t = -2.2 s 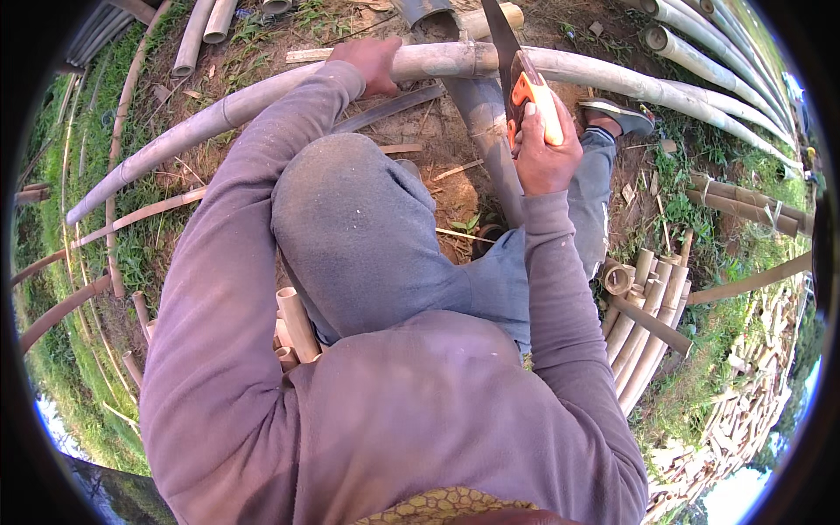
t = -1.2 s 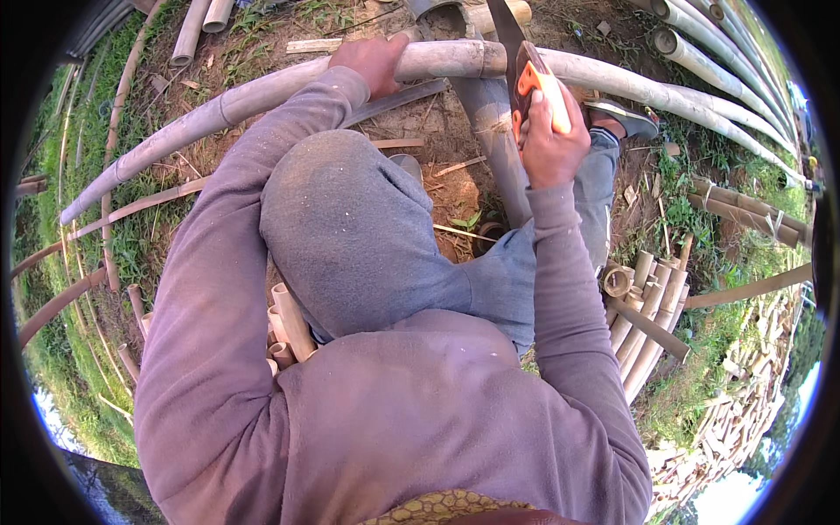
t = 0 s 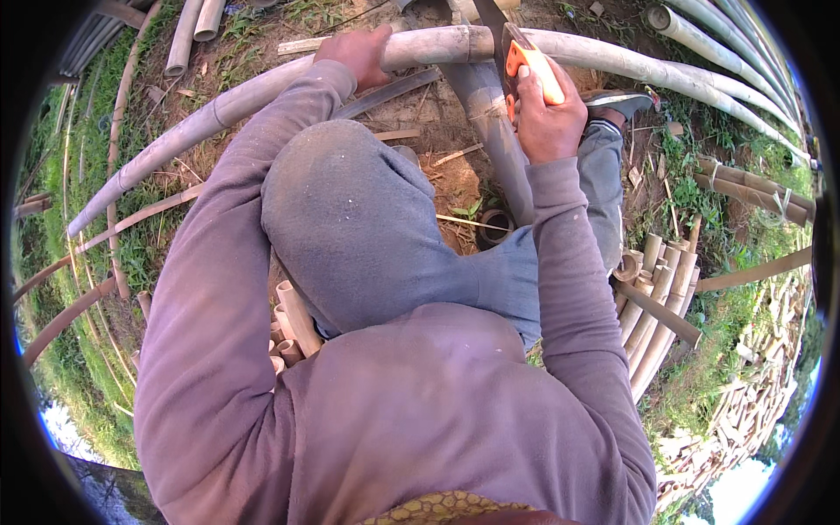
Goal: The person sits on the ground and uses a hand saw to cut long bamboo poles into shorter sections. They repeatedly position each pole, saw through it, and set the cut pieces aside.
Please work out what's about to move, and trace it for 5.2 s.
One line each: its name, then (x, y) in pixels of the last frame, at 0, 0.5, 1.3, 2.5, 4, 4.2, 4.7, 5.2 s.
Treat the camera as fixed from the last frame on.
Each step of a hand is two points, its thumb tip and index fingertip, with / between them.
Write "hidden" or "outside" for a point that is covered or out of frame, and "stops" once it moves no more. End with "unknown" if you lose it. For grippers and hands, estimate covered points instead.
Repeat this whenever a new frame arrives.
hand saw with orange handle: (512, 45) (518, 46) (503, 47) (522, 90) (532, 191) (515, 45) (515, 71) (517, 110)
pale grey bamboo section: (239, 101) (246, 97) (237, 106) (247, 105) (249, 107) (254, 101) stops
long bamboo pole with white patches: (643, 68) (645, 69) (636, 65) (619, 64) (621, 63) (637, 71) (626, 66) (628, 67)
right hand: (521, 87)/(533, 68) (520, 65)/(528, 51) (504, 108)/(519, 98) (521, 140)/(530, 139) (538, 264)/(542, 258) (510, 74)/(518, 83) (513, 118)/(520, 119) (517, 169)/(527, 166)

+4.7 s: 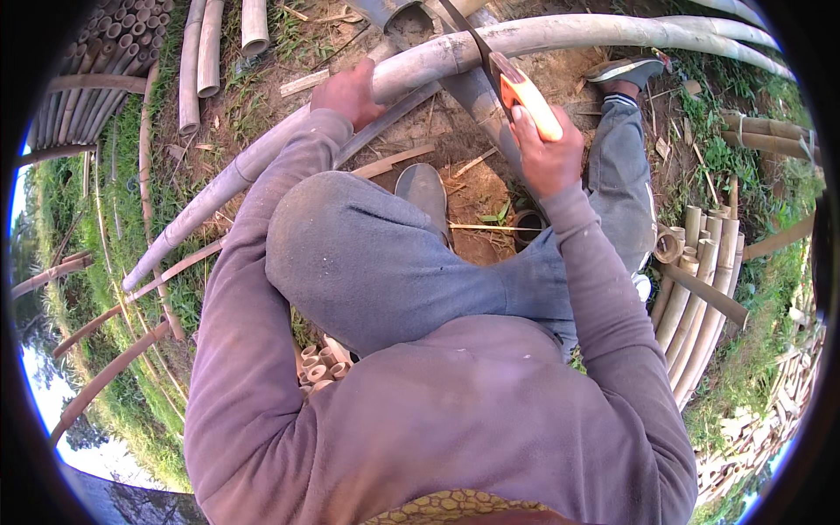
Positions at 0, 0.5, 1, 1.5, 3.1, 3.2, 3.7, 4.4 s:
hand saw with orange handle: (499, 68) (513, 112) (525, 147) (534, 181) (434, 112) stops
pale grey bamboo section: (262, 152) (266, 157) (262, 161) (260, 163) (308, 141) (317, 156) (375, 61) (199, 18)
long bamboo pole with white patches: (623, 30) (626, 30) (616, 28) (616, 27) (642, 16) stops
left hand: (378, 107)/(365, 73) (377, 112)/(366, 76) (373, 112)/(361, 77) (372, 113)/(360, 80) (223, 209)/(241, 197) (242, 192)/(250, 182) (335, 37)/(332, 45) (245, 166)/(236, 170)
right hand: (514, 115)/(523, 114) (529, 167)/(539, 162) (539, 213)/(548, 207) (551, 248)/(558, 243) (658, 65)/(646, 41) (683, 109)/(670, 82) (656, 269)/(657, 245) (330, 121)/(325, 98)

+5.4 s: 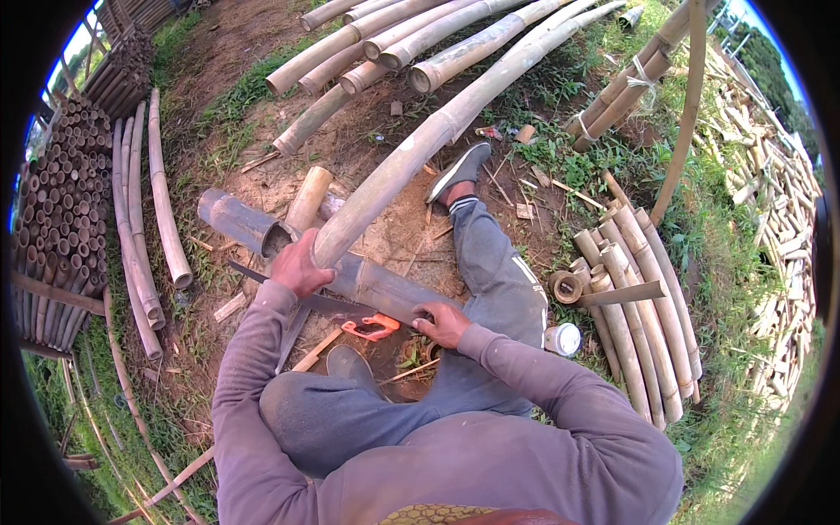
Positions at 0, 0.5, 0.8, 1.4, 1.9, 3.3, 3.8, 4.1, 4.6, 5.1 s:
long bamboo pole with white patches: (440, 129) (316, 237) (263, 274) (227, 303) (261, 277) (194, 346) (194, 346) (194, 346) (194, 346) (234, 288)
thin bamboo strip: (194, 467) (194, 467) (194, 467) (194, 467) (194, 467) (186, 426) (173, 420) (180, 399) (165, 368) (176, 361)
left hand: (330, 276)/(317, 235) (173, 433)/(148, 426) (198, 387)/(198, 366) (142, 435)/(149, 416) (175, 378)/(180, 373) (200, 392)/(204, 398) (187, 390)/(188, 396) (185, 382)/(188, 390) (212, 331)/(203, 320) (214, 330)/(206, 317)
right hand: (413, 321)/(414, 310) (439, 134)/(421, 145) (239, 332)/(247, 322) (369, 160)/(377, 172) (326, 273)/(311, 249) (297, 337)/(283, 318) (270, 342)/(258, 323) (264, 331)/(255, 314) (243, 292)/(235, 278) (371, 360)/(361, 334)

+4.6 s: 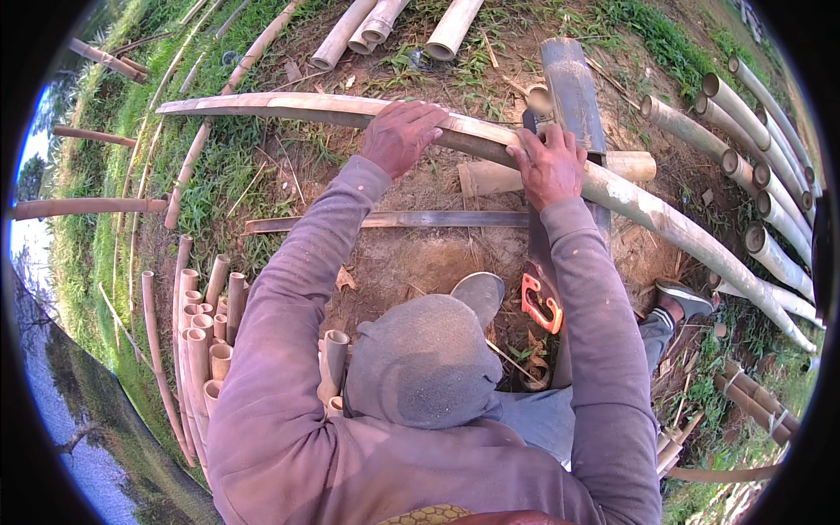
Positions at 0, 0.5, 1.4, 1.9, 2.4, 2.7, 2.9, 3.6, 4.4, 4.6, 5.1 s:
hand saw with orange handle: (538, 243) (538, 243) (531, 370) (540, 347) (513, 357) (504, 359) (504, 356) (582, 388) (676, 345) (675, 337) (642, 322)
long bamboo pole with white patches: (505, 147) (545, 161) (551, 160) (558, 157) (566, 160) (569, 163) (567, 162) (548, 150) (573, 183) (600, 204) (613, 207)
thin bamboo strip: (352, 104) (372, 111) (364, 122) (359, 121) (361, 121) (363, 124) (362, 123) (342, 176) (317, 207) stops
left hand: (436, 133)/(440, 113) (435, 132)/(444, 113) (436, 125)/(442, 107) (441, 120)/(446, 103) (444, 118)/(449, 102) (443, 120)/(448, 101) (443, 120)/(448, 101) (409, 183)/(423, 167) (515, 180)/(524, 149) (553, 208)/(561, 172) (609, 205)/(593, 172)
right hand: (514, 152)/(522, 134) (497, 311)/(519, 289) (521, 403)/(546, 368) (535, 415)/(559, 379) (503, 414)/(526, 380) (496, 410)/(520, 379) (496, 409)/(520, 378) (547, 449)/(575, 425) (610, 418)/(653, 391) (606, 397)/(657, 375) (599, 378)/(634, 359)

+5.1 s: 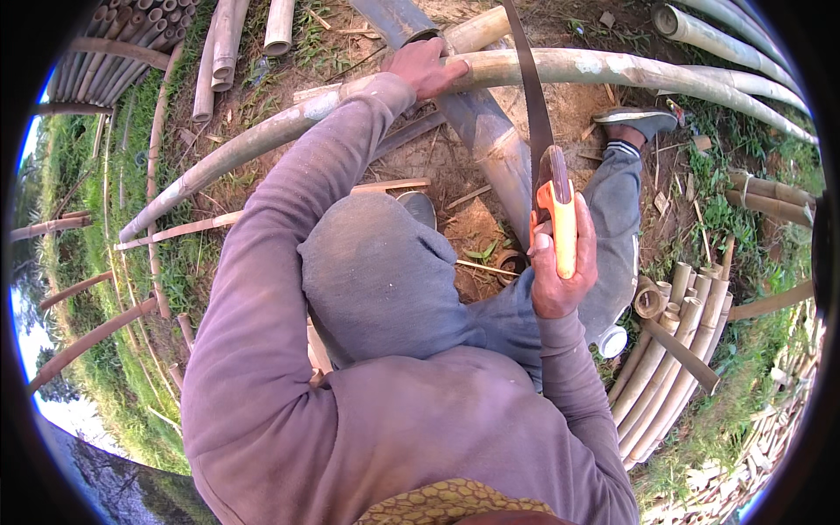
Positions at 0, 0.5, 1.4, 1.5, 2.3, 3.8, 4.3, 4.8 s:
hand saw with orange handle: (543, 144) (527, 149) (521, 167) (521, 165) (520, 163) (522, 162) (528, 178) (530, 190)
long bamboo pole with white patches: (479, 68) (484, 66) (481, 72) (481, 72) (478, 67) (452, 74) (449, 77) (445, 81)
left hand: (467, 67)/(443, 51) (475, 63)/(447, 54) (481, 69)/(444, 57) (482, 69)/(444, 57) (481, 64)/(445, 52) (367, 114)/(361, 81) (369, 118)/(360, 86) (371, 121)/(358, 90)
right hand: (541, 233)/(575, 194) (528, 237)/(563, 201) (527, 245)/(552, 211) (528, 240)/(552, 206) (528, 241)/(554, 206) (528, 237)/(553, 209) (531, 250)/(554, 223) (533, 271)/(554, 245)

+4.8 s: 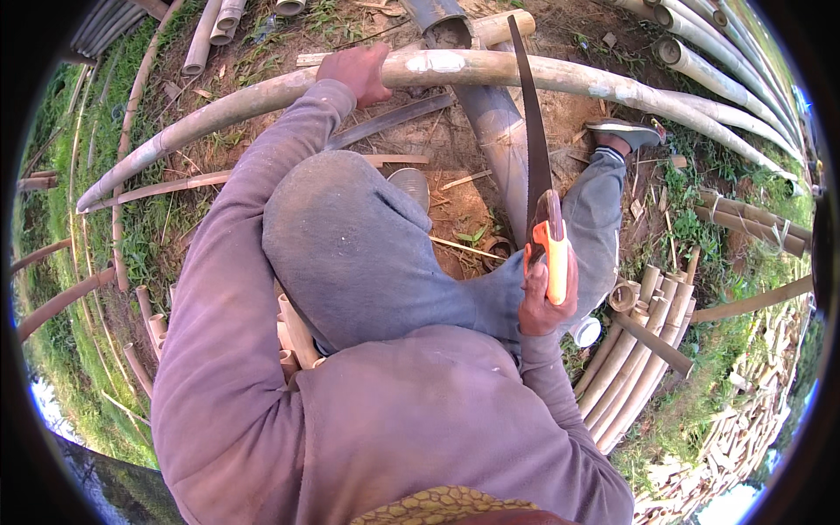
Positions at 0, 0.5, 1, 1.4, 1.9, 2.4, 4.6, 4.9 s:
hand saw with orange handle: (541, 177) (540, 181) (537, 82) (538, 90) (543, 136) (536, 99) (547, 201) (539, 125)
left hand: (384, 92)/(377, 60) (385, 94)/(376, 64) (390, 82)/(378, 50) (394, 88)/(388, 48) (389, 85)/(391, 47) (385, 95)/(388, 57) (390, 104)/(385, 68) (389, 90)/(389, 55)
right hand: (538, 252)/(557, 230) (540, 254)/(560, 231) (539, 146)/(560, 126) (540, 151)/(559, 133) (545, 198)/(560, 178) (539, 157)/(556, 137) (554, 275)/(570, 247) (550, 195)/(566, 173)

